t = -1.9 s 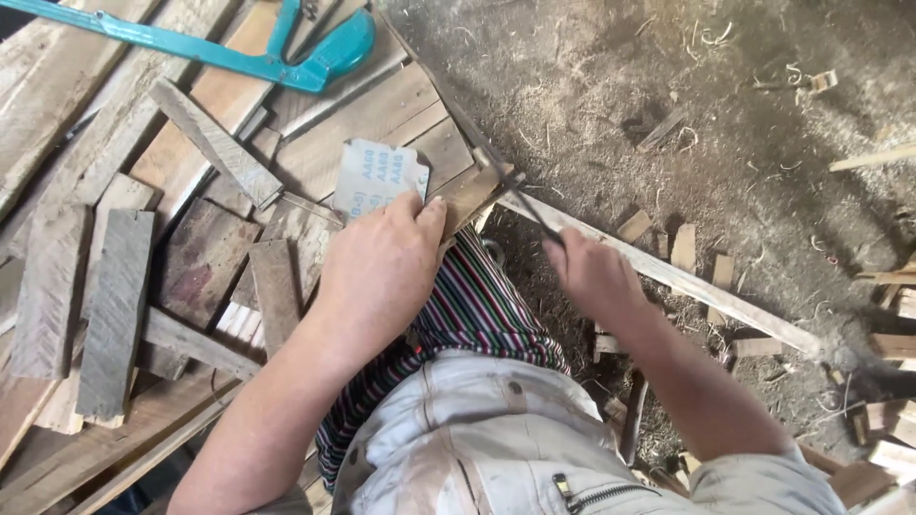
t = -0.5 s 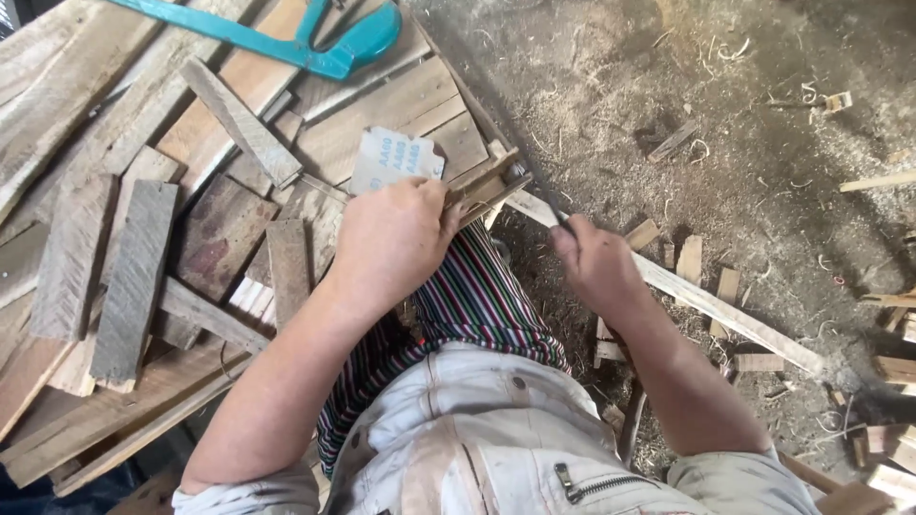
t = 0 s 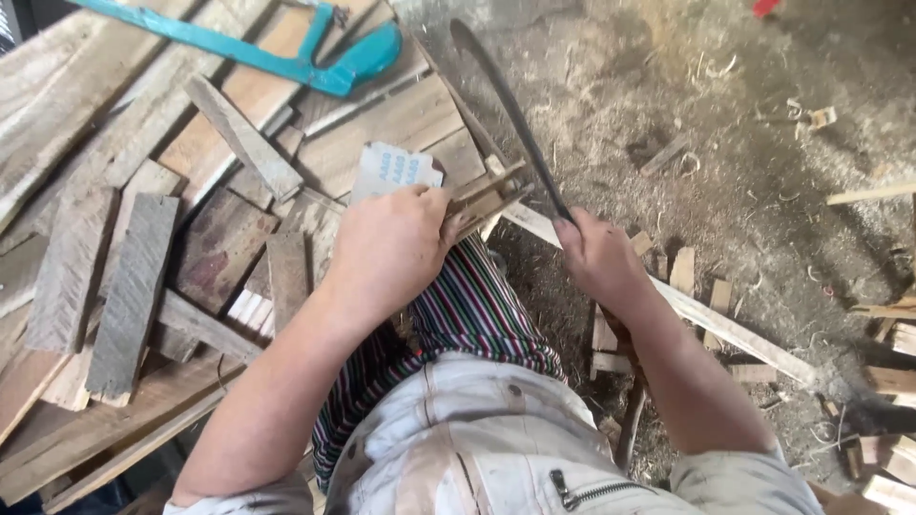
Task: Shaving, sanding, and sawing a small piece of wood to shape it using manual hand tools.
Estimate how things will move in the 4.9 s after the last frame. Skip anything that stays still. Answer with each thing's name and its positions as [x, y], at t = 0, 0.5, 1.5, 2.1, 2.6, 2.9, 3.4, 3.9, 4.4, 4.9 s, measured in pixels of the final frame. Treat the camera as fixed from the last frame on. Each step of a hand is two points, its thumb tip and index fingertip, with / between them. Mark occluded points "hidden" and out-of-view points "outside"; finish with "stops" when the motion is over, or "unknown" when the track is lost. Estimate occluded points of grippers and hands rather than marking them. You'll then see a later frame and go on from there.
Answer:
long-handled billhook knife: [560, 207] [576, 199] [561, 217] [576, 210] [565, 230] [539, 239] [549, 243] [552, 235] [565, 237] [577, 231]
split brown wood strip: [464, 197] [464, 202] [469, 207] [459, 209] [464, 209] [469, 202] [473, 203] [508, 180] [480, 189] [470, 189]
left hand: [455, 214]/[428, 214] [455, 219]/[431, 212] [452, 229]/[433, 218] [449, 235]/[432, 223] [453, 226]/[434, 217] [453, 227]/[434, 217] [458, 214]/[438, 210] [489, 170]/[469, 181] [479, 185]/[453, 184] [468, 185]/[433, 183]
right hand: [554, 216]/[562, 235] [565, 219]/[569, 225] [559, 229]/[564, 246] [565, 224]/[569, 247] [556, 246]/[565, 268] [541, 258]/[555, 270] [552, 261]/[564, 274] [556, 247]/[557, 275] [562, 245]/[550, 268] [575, 238]/[556, 260]

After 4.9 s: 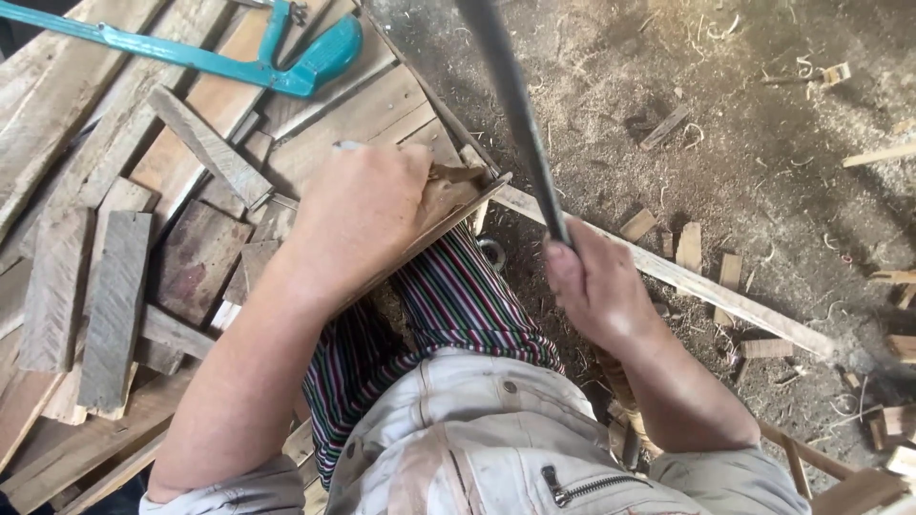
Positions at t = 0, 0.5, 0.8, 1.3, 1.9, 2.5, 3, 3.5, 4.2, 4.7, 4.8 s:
long-handled billhook knife: [555, 226] [522, 230] [509, 237] [515, 226] [529, 216] [529, 228] [539, 221] [543, 232] [552, 219] [541, 213] [538, 207]
split brown wood strip: [441, 189] [450, 192] [447, 195] [449, 192] [457, 205] [446, 205] [426, 217] [378, 231] [419, 219] [441, 210] [442, 210]
left hand: [437, 185]/[403, 185] [446, 185]/[419, 190] [449, 187]/[414, 189] [445, 187]/[414, 188] [455, 211]/[433, 198] [437, 218]/[418, 204] [393, 249]/[396, 228] [327, 268]/[336, 249] [399, 250]/[395, 230] [421, 230]/[418, 211] [418, 236]/[416, 213]
right hand: [552, 234]/[536, 257] [530, 245]/[530, 262] [519, 253]/[522, 253] [511, 244]/[519, 248] [532, 237]/[544, 243] [532, 239]/[539, 247] [540, 232]/[536, 260] [533, 237]/[542, 258] [546, 235]/[556, 250] [546, 224]/[550, 242] [541, 219]/[550, 240]

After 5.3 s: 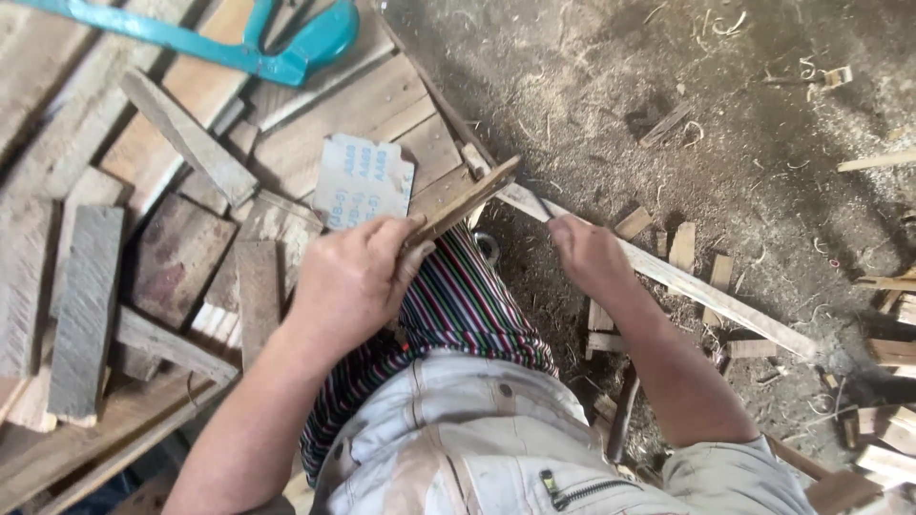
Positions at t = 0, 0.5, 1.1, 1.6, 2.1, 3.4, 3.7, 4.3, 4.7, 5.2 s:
long-handled billhook knife: [547, 212] [577, 223] [572, 246] [584, 206] [625, 97] [575, 233] [580, 220] [560, 216] [568, 212] [600, 243]
split brown wood strip: [451, 212] [451, 212] [440, 215] [411, 238] [439, 224] [454, 222] stops
left hand: [422, 242]/[417, 218] [421, 243]/[416, 219] [419, 247]/[414, 224] [415, 257]/[420, 238] [421, 233]/[419, 232] [442, 246]/[435, 226] [439, 250]/[430, 231] [436, 247]/[428, 231] [441, 248]/[431, 235] [435, 249]/[423, 237]
right hand: [558, 220]/[553, 240] [581, 231]/[575, 256] [578, 250]/[569, 264] [593, 232]/[576, 229] [621, 161]/[621, 176] [580, 240]/[583, 254] [581, 228]/[593, 245] [559, 233]/[574, 243] [569, 229]/[587, 240] [600, 255]/[589, 269]

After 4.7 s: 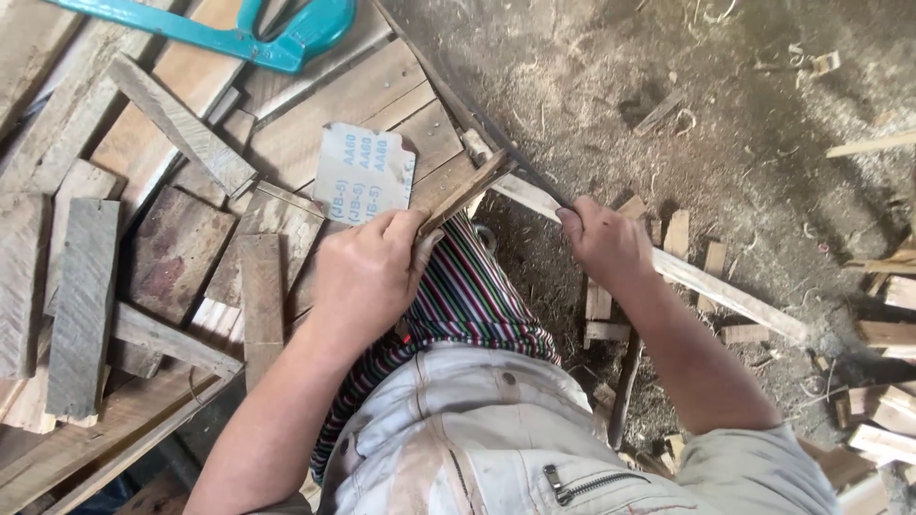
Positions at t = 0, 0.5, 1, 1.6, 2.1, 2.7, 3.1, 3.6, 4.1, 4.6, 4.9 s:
long-handled billhook knife: [560, 199] [592, 229] [565, 194] [561, 216] [580, 232] [301, 158] [106, 78] [50, 134] [112, 203] [88, 224] [9, 226]
split brown wood strip: [449, 203] [448, 204] [450, 209] [442, 216] [338, 182] [134, 383] [181, 478] [189, 497] [183, 436] [230, 316] [222, 325]
left hand: [430, 232]/[419, 218] [423, 233]/[411, 221] [431, 238]/[416, 227] [420, 246]/[412, 228] [240, 247]/[258, 246] outside/[90, 498] outside outside outside [189, 430]/[205, 415] [175, 457]/[116, 450]
right hand: [560, 216]/[578, 228] [593, 241]/[581, 256] [568, 201]/[579, 222] [562, 223]/[573, 238] [589, 233]/[571, 259] [293, 176]/[315, 190] [45, 104]/[57, 73] [0, 169]/[29, 137] [286, 269]/[258, 204] [371, 302]/[350, 289] [305, 308]/[300, 307]

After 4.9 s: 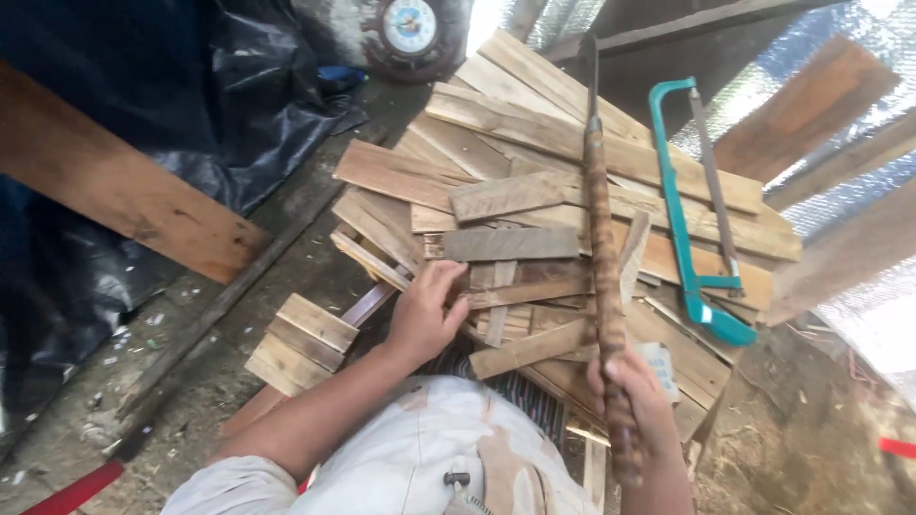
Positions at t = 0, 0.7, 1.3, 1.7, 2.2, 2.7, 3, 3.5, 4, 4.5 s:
long-handled billhook knife: [597, 193] [469, 152] [473, 131] [470, 111] [448, 122] [455, 143] [464, 159] [496, 161] stops
split brown wood strip: [527, 292] [540, 273] stops
sandpaper piece: [653, 372] [653, 372] [642, 343] [637, 340] [641, 344] [643, 342] [644, 344] [642, 343] [670, 366] [628, 285]
tapered grey wood piece: [633, 257] [633, 257] [633, 257] [633, 257] [633, 257] [633, 257] [633, 257] [631, 235] [628, 284] [642, 297]
left hand: [464, 303]/[461, 265] [390, 277]/[387, 251] [373, 249]/[342, 188] [382, 241]/[383, 179] [365, 220]/[366, 176] [345, 224]/[348, 177] [385, 214]/[381, 171] [624, 309]/[644, 262] [589, 278]/[627, 266] [576, 293]/[620, 249]
right hand: [605, 370]/[595, 361] [466, 364]/[452, 336] [633, 362]/[660, 328] [604, 364]/[635, 338] [611, 365]/[639, 347] [627, 369]/[638, 350] [628, 372]/[643, 350] [627, 366]/[636, 350] [652, 378]/[662, 365] [602, 302]/[602, 278]

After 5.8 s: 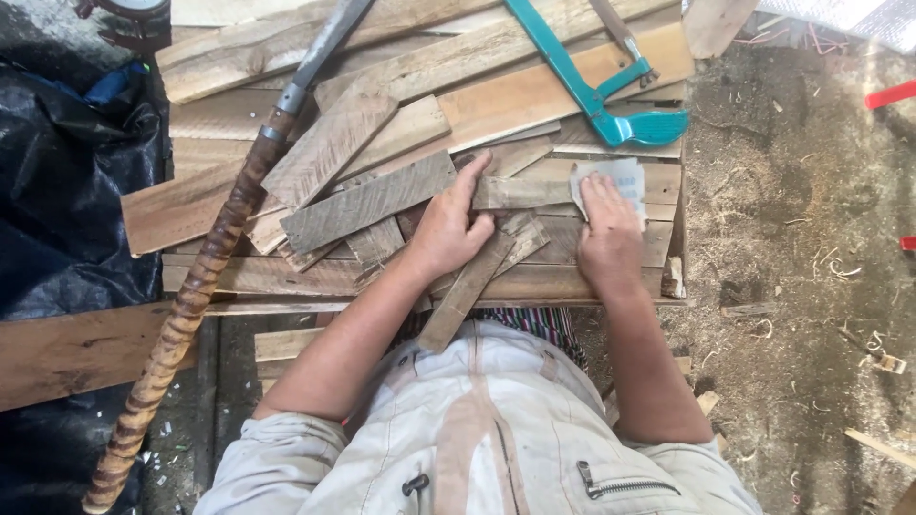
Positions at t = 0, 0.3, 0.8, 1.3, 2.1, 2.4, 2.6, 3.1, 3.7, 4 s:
sandpaper piece: [608, 190] [531, 194] [537, 198] [665, 206] [668, 214] [662, 205] [646, 205] [549, 183] [507, 204] [585, 195]
tapered grey wood piece: [532, 193] [571, 194] [574, 193] [534, 186] [523, 161] stops
short brown wood slat: [467, 290] [467, 290] [467, 290] [467, 290] [467, 290] [460, 284] [465, 285] [494, 209] [476, 207] [497, 212]
left hand: [485, 222]/[486, 152] [484, 215]/[488, 156] [485, 221]/[497, 163] [502, 224]/[505, 188] [467, 278]/[463, 254] [426, 357]/[416, 344] [436, 353]/[429, 341] [464, 223]/[463, 236] [449, 222]/[459, 218] [450, 230]/[459, 224]
right hand: [590, 214]/[578, 174] [526, 234]/[497, 198] [528, 237]/[506, 199] [648, 237]/[657, 202] [665, 239]/[667, 217] [655, 228]/[659, 207] [633, 238]/[641, 209] [564, 225]/[541, 192] [503, 237]/[470, 215] [568, 219]/[547, 181]

